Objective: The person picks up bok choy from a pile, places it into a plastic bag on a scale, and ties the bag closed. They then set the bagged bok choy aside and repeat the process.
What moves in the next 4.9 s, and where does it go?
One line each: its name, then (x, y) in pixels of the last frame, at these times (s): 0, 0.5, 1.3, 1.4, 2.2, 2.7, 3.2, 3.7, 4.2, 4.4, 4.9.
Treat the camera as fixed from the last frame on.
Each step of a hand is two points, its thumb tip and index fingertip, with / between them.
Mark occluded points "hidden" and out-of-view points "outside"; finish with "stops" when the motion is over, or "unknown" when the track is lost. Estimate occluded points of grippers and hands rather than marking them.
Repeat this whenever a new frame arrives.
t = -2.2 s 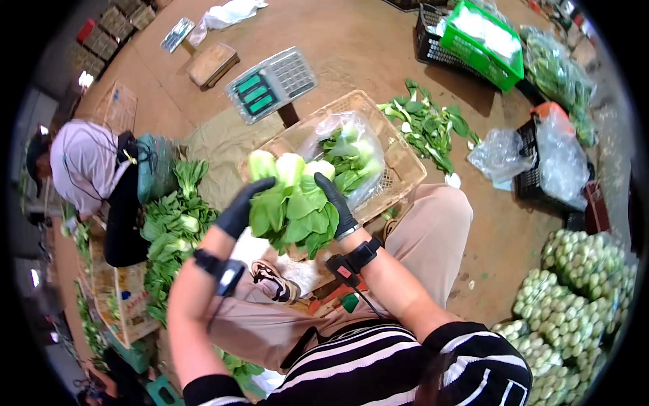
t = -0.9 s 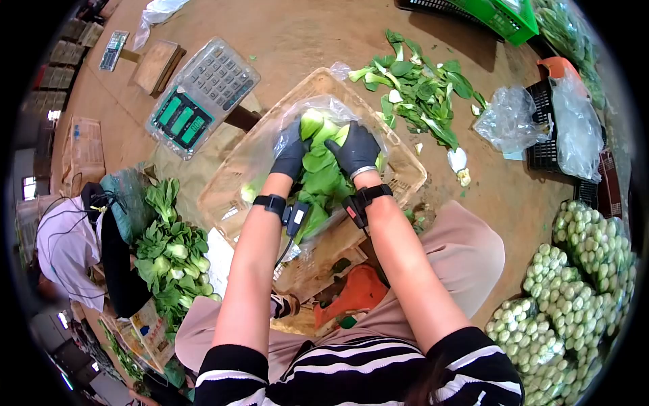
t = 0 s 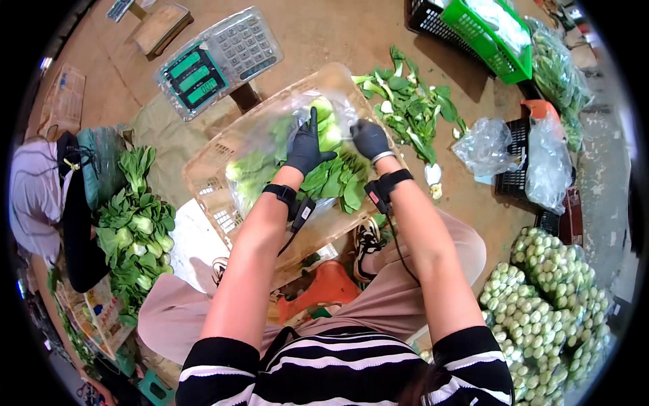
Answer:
clear plastic bag: (299, 157) (315, 172) (314, 170) (313, 168) (300, 171) (291, 187) (299, 174) (241, 236) (215, 206) stops
bunch of bok choy: (330, 152) (322, 152) (321, 148) (324, 147) (320, 162) (320, 162) (320, 162) (320, 162) hidden hidden hidden
bunch of bok choy: hidden hidden hidden hidden hidden hidden hidden hidden (135, 261) (164, 265) (200, 238)
left hand: (334, 153)/(313, 108) (299, 142)/(312, 114) (346, 170)/(341, 134) (343, 163)/(335, 125) (240, 221)/(230, 195) (227, 274)/(222, 263) (252, 273)/(240, 240) (147, 290)/(139, 282) (131, 256)/(127, 249) (128, 246)/(127, 239) (152, 252)/(149, 254)
right hand: (352, 123)/(355, 127) (375, 121)/(364, 119) (399, 114)/(376, 117) (400, 111)/(376, 113) (383, 96)/(367, 81) (371, 100)/(377, 72) (275, 235)/(274, 232) (199, 298)/(194, 290) (135, 254)/(135, 235) (146, 247)/(151, 248) (182, 226)/(191, 219)

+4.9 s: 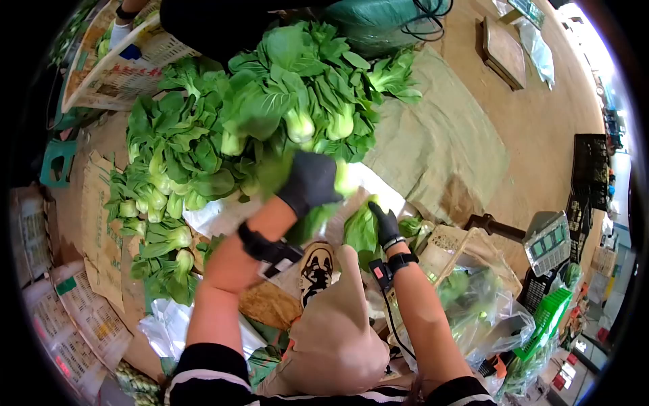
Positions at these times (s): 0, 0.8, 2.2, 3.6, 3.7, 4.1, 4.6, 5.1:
bunch of bok choy: (363, 228) (348, 221) (339, 219) (345, 220) (348, 210) hidden (474, 372) (448, 320)
left hand: (338, 183)/(325, 170) (294, 125)/(304, 118) (333, 189)/(328, 173) (332, 211)/(328, 201) (319, 211)/(317, 203) unknown
right hand: (371, 201)/(373, 200) (371, 197)/(389, 180) (366, 213)/(391, 210) (358, 203)/(407, 203) (366, 203)/(420, 201) unknown

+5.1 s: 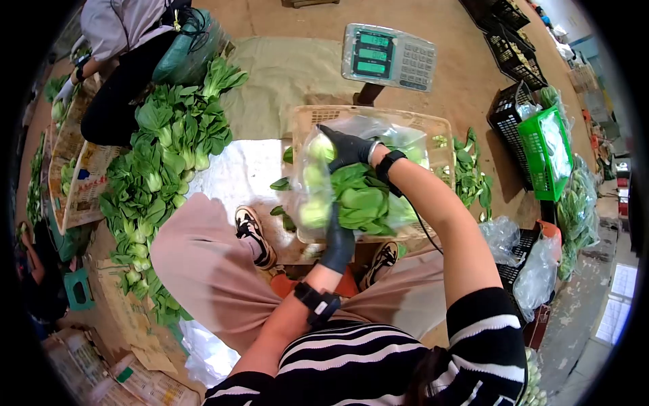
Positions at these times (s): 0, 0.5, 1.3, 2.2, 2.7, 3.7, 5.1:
clear plastic bag: (360, 171) (360, 171) (369, 169) (382, 178) (414, 178) (382, 185) (354, 166)
bunch of bok choy: (347, 191) (352, 191) (354, 184) (352, 181) (354, 173) (354, 187) hidden
left hand: (331, 201)/(342, 194) (344, 197)/(343, 198) (359, 206)/(368, 165) (363, 197)/(377, 165) (361, 193)/(374, 170) (320, 178)/(310, 153) (205, 174)/(220, 183)
right hand: (328, 172)/(320, 123) (333, 172)/(332, 132) (384, 131)/(380, 123) (437, 170)/(414, 172) (518, 179)/(502, 174) (495, 166)/(490, 153) (210, 185)/(198, 166)

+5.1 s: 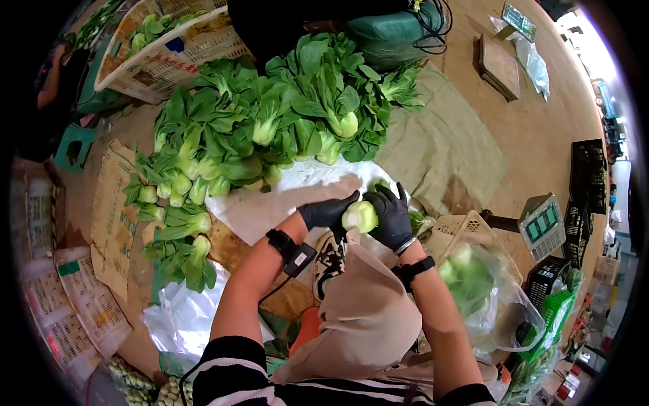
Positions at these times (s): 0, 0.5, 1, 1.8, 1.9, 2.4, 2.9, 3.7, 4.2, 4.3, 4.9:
clear plastic bag: (482, 294) (482, 294) (482, 294) (482, 294) (482, 294) (482, 294) (482, 294) (469, 278) (472, 292) (481, 301) (484, 304)
bunch of bok choy: (363, 215) (381, 203) (360, 210) (369, 219) (358, 214) (378, 192) (554, 392) (475, 293) (469, 297) (484, 309) (472, 299)
left hand: (354, 194)/(360, 215) (359, 144)/(363, 121) (350, 184)/(349, 181) (346, 180)/(341, 164) (355, 203)/(350, 185) (342, 190)/(344, 184) (573, 377)/(595, 340) (489, 295)/(499, 283) (458, 295)/(480, 274) (486, 315)/(509, 290) (477, 296)/(494, 276)
right hand: (364, 221)/(369, 192) (383, 200)/(384, 188) (358, 211)/(366, 189) (381, 217)/(389, 207) (370, 215)/(378, 202) (393, 201)/(427, 177) unknown

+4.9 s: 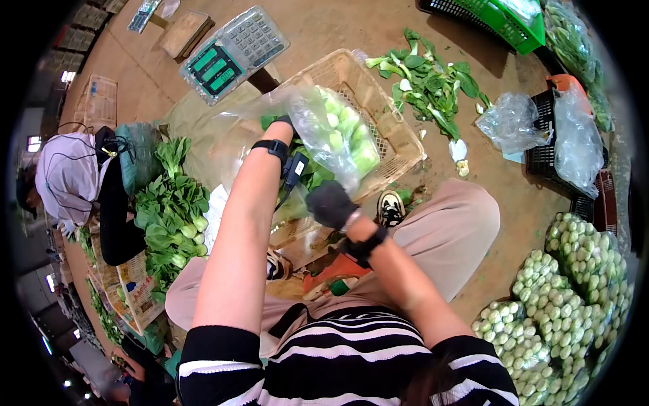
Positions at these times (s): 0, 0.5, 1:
clear plastic bag: (304, 144) (305, 148) (292, 156)
bunch of bok choy: (327, 142) (322, 147) (306, 151)
left hand: (318, 138)/(311, 103) (325, 136)/(322, 100) (302, 162)/(290, 124)
right hand: (313, 204)/(317, 203) (303, 232)/(300, 233) (314, 174)/(289, 134)

